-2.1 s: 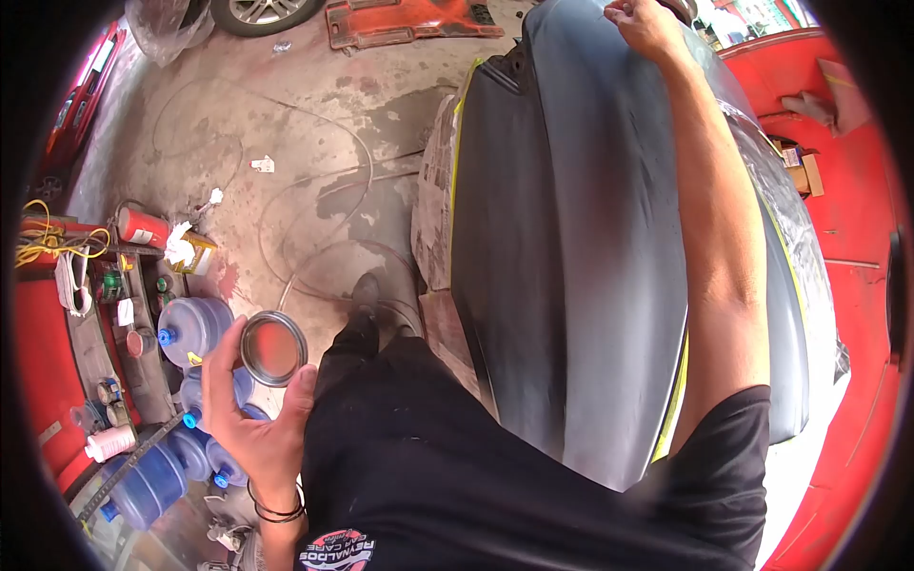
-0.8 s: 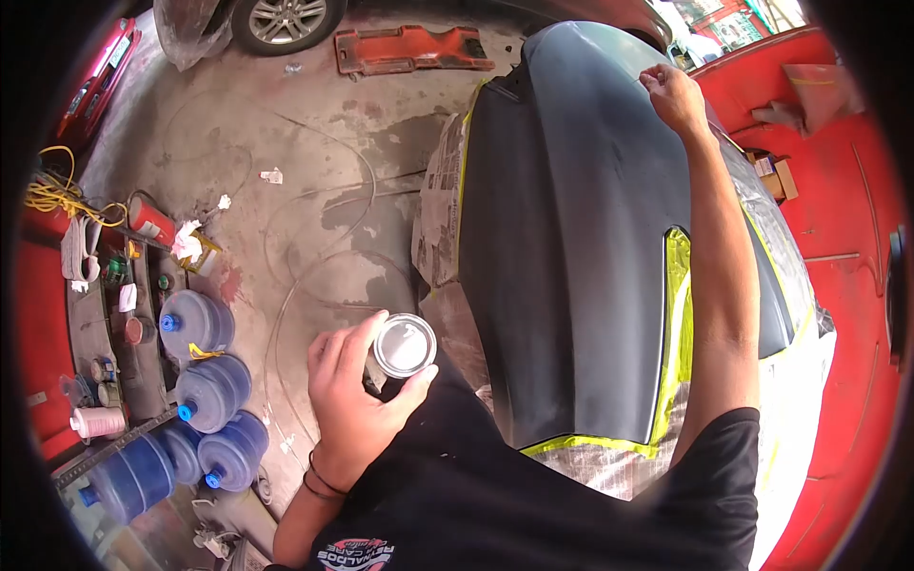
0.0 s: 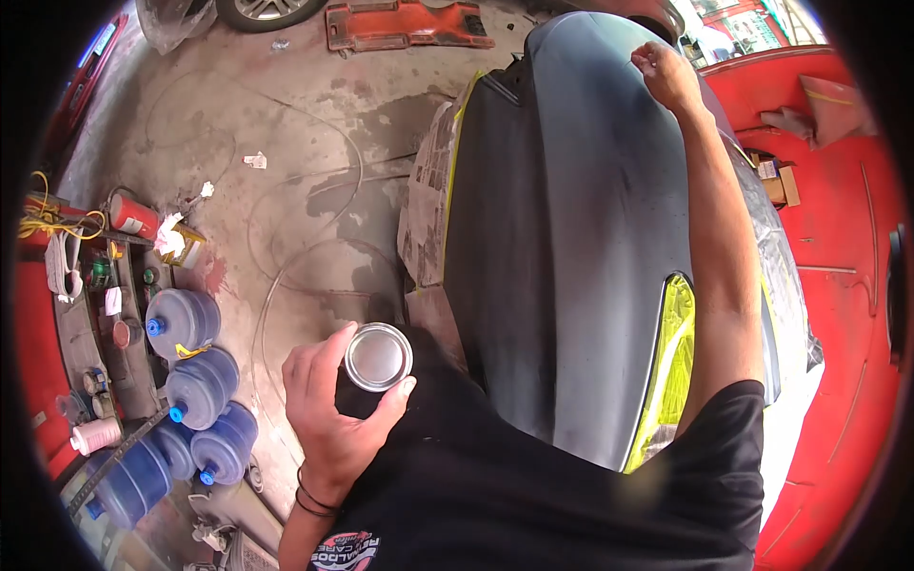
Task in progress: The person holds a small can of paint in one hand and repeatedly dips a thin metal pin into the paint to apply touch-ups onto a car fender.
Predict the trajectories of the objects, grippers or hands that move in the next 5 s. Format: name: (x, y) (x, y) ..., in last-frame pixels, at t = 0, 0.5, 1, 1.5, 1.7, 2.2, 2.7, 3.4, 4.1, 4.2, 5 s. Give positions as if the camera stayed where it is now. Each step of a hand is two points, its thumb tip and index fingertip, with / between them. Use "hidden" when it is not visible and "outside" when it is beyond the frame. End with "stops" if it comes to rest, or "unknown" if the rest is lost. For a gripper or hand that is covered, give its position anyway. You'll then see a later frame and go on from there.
small metal paint can: (376, 361) (364, 310) (342, 308) (315, 312) (299, 340) (283, 404) (273, 402) (265, 400) (260, 395) (258, 396) (282, 415)
thin metal pin: hidden (461, 131) (350, 300) hidden hidden hidden hidden hidden hidden hidden hidden
left hand: (395, 382)/(353, 329) (387, 328)/(340, 279) (371, 323)/(314, 282) (349, 324)/(297, 290) (324, 350)/(274, 324) (305, 410)/(254, 394) (299, 408)/(241, 392) (289, 404)/(233, 390) (280, 402)/(229, 385) (278, 402)/(227, 385) (307, 422)/(251, 403)
right hand: (634, 57)/(634, 54) (472, 116)/(478, 111) (366, 286)/(365, 277) (334, 324)/(336, 316) (437, 168)/(439, 154) (582, 40)/(579, 36) (571, 37)/(574, 37) (569, 38)/(573, 38) (569, 38)/(573, 39) (569, 38)/(573, 38) (579, 60)/(579, 58)

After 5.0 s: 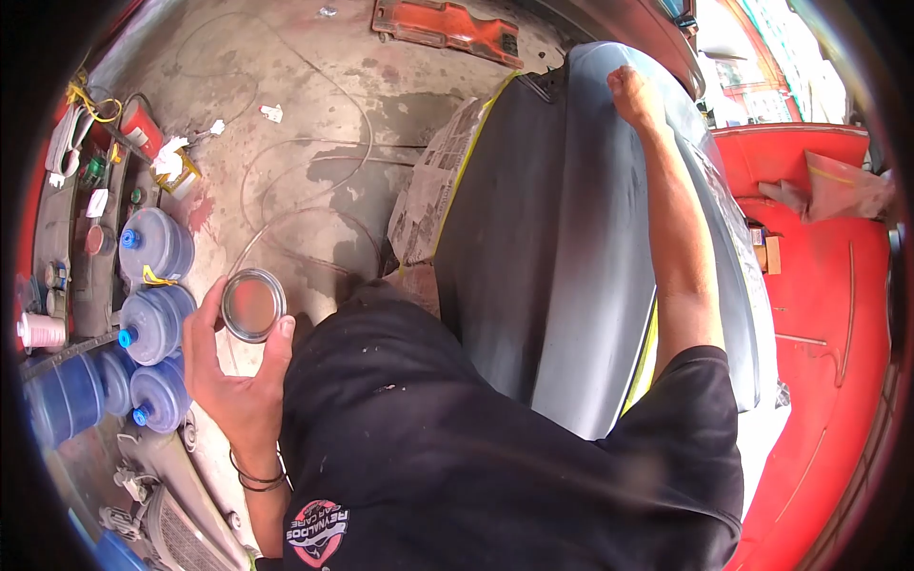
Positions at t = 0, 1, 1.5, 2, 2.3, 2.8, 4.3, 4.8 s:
small metal paint can: (253, 305) (261, 308) (259, 305) (256, 303) (260, 295) (338, 283) (384, 281) (445, 285)
thin metal pin: hidden hidden hidden hidden hidden (423, 198) (392, 309) (612, 119)
right hand: (610, 77)/(611, 77) (606, 73)/(608, 74) (606, 75)/(608, 75) (609, 72)/(611, 73) (599, 67)/(603, 69) (443, 206)/(450, 200) (416, 291)/(424, 288) (626, 119)/(634, 119)

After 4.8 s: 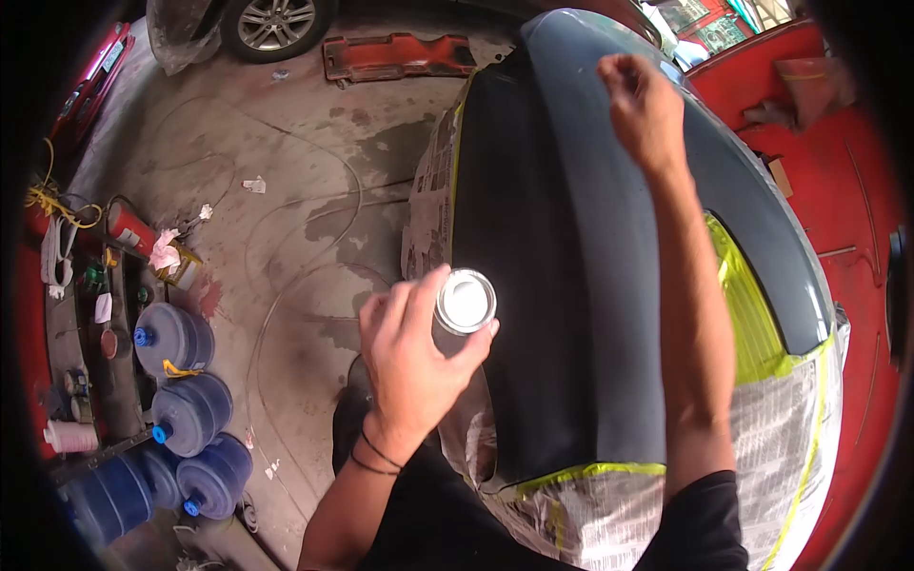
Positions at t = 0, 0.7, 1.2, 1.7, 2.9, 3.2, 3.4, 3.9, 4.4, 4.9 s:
small metal paint can: (464, 304) (428, 222) (370, 272) (420, 286) (431, 280) (442, 298) (436, 323) (421, 352) (414, 339) (410, 338)
thin metal pin: (587, 71) (452, 3) hidden hidden hidden (569, 44) hidden hidden hidden hidden
left hand: (476, 325)/(447, 270) (443, 244)/(412, 196) (387, 287)/(355, 250) (436, 307)/(404, 257) (444, 304)/(415, 250) (453, 322)/(425, 267) (451, 346)/(423, 293) (436, 372)/(406, 325) (429, 363)/(398, 311) (428, 362)/(393, 309)
right hand: (601, 65)/(609, 64) (469, 3)/(465, 13) (364, 112)/(353, 99) (572, 45)/(575, 44) (576, 42)/(578, 41) (575, 42)/(581, 41) (490, 101)/(495, 105) (563, 58)/(565, 54) (556, 56)/(560, 54) (555, 56)/(559, 56)

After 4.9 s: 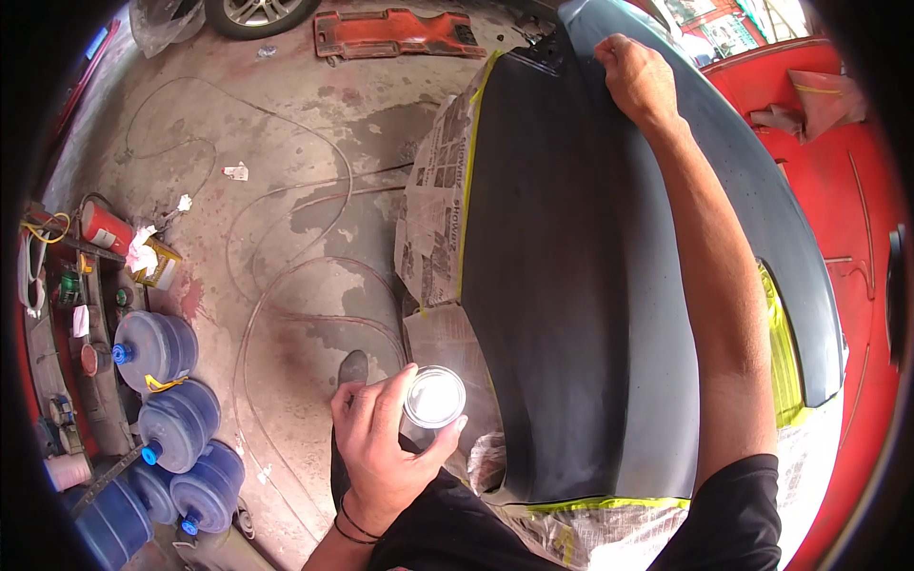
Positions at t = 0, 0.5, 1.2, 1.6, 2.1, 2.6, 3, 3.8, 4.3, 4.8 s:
small metal paint can: (433, 400) (430, 402) (453, 437) (443, 429) (445, 427) (442, 426) (441, 425) (443, 425) (443, 424) (455, 526)
left hand: (452, 421)/(413, 370) (450, 422)/(409, 371) (464, 454)/(435, 413) (455, 449)/(422, 405) (457, 447)/(422, 401) (455, 447)/(420, 400) (453, 446)/(419, 398) (456, 447)/(420, 397) (455, 445)/(421, 397) (470, 531)/(435, 513)
right hand: (602, 49)/(605, 49) (606, 47)/(608, 44) (628, 73)/(628, 65) (621, 70)/(621, 64) (619, 71)/(618, 65) (622, 70)/(619, 63) (619, 71)/(618, 65) (622, 68)/(619, 63) (619, 70)/(617, 64) (651, 175)/(650, 179)

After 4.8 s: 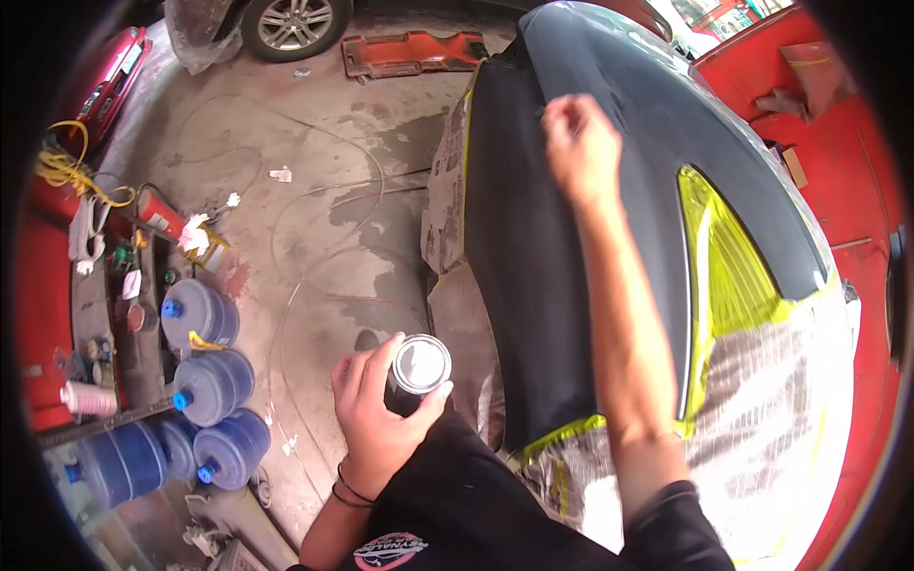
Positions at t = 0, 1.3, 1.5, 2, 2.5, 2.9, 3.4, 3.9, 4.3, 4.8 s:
small metal paint can: (420, 368) outside outside (445, 507) (484, 301) (481, 255) (465, 238) (466, 220) (460, 234) (462, 271)
thin metal pin: hidden hidden hidden (474, 498) (501, 299) (496, 246) (485, 231) (503, 195) (521, 193) (542, 192)
left hand: (437, 389)/(400, 339) outside outside (459, 508)/(426, 498) (501, 321)/(468, 276) (491, 272)/(465, 228) (479, 256)/(449, 212) (479, 238)/(452, 197) (479, 251)/(457, 213) (476, 289)/(453, 249)
right hand: (551, 106)/(556, 111) (423, 535)/(424, 528) (435, 539)/(438, 530) (489, 505)/(493, 494) (517, 302)/(523, 290) (511, 250)/(516, 244) (504, 229)/(509, 225) (515, 206)/(524, 201) (489, 239)/(496, 237) (556, 194)/(560, 192)

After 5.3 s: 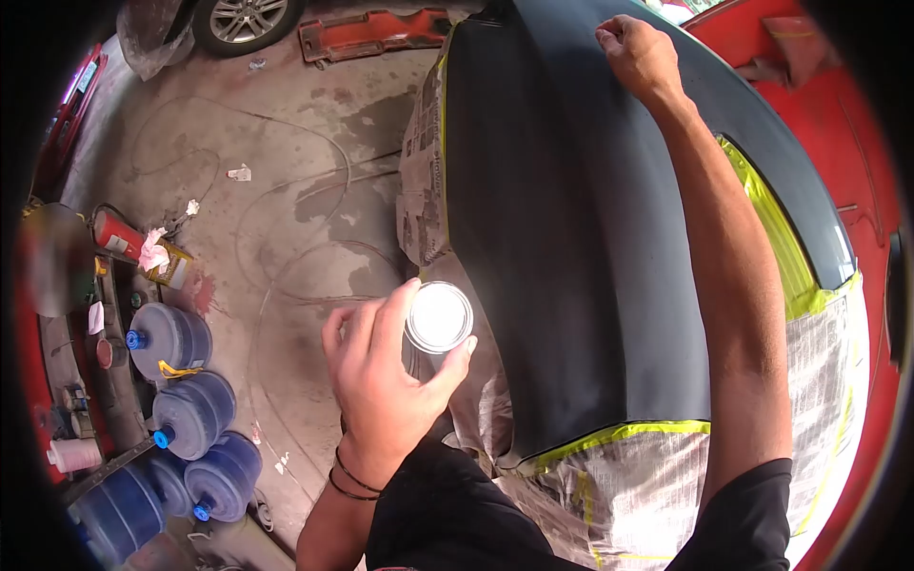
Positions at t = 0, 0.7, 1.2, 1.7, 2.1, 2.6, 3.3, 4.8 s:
small metal paint can: (437, 321) (447, 319) (450, 315) (451, 317) (452, 318) (449, 319) (449, 344) (480, 302)
right hand: (601, 29)/(606, 28) (596, 30)/(600, 29) (594, 31)/(600, 29) (596, 30)/(601, 28) (592, 32)/(599, 30) (594, 31)/(599, 29) (621, 39)/(625, 42) (535, 307)/(537, 286)

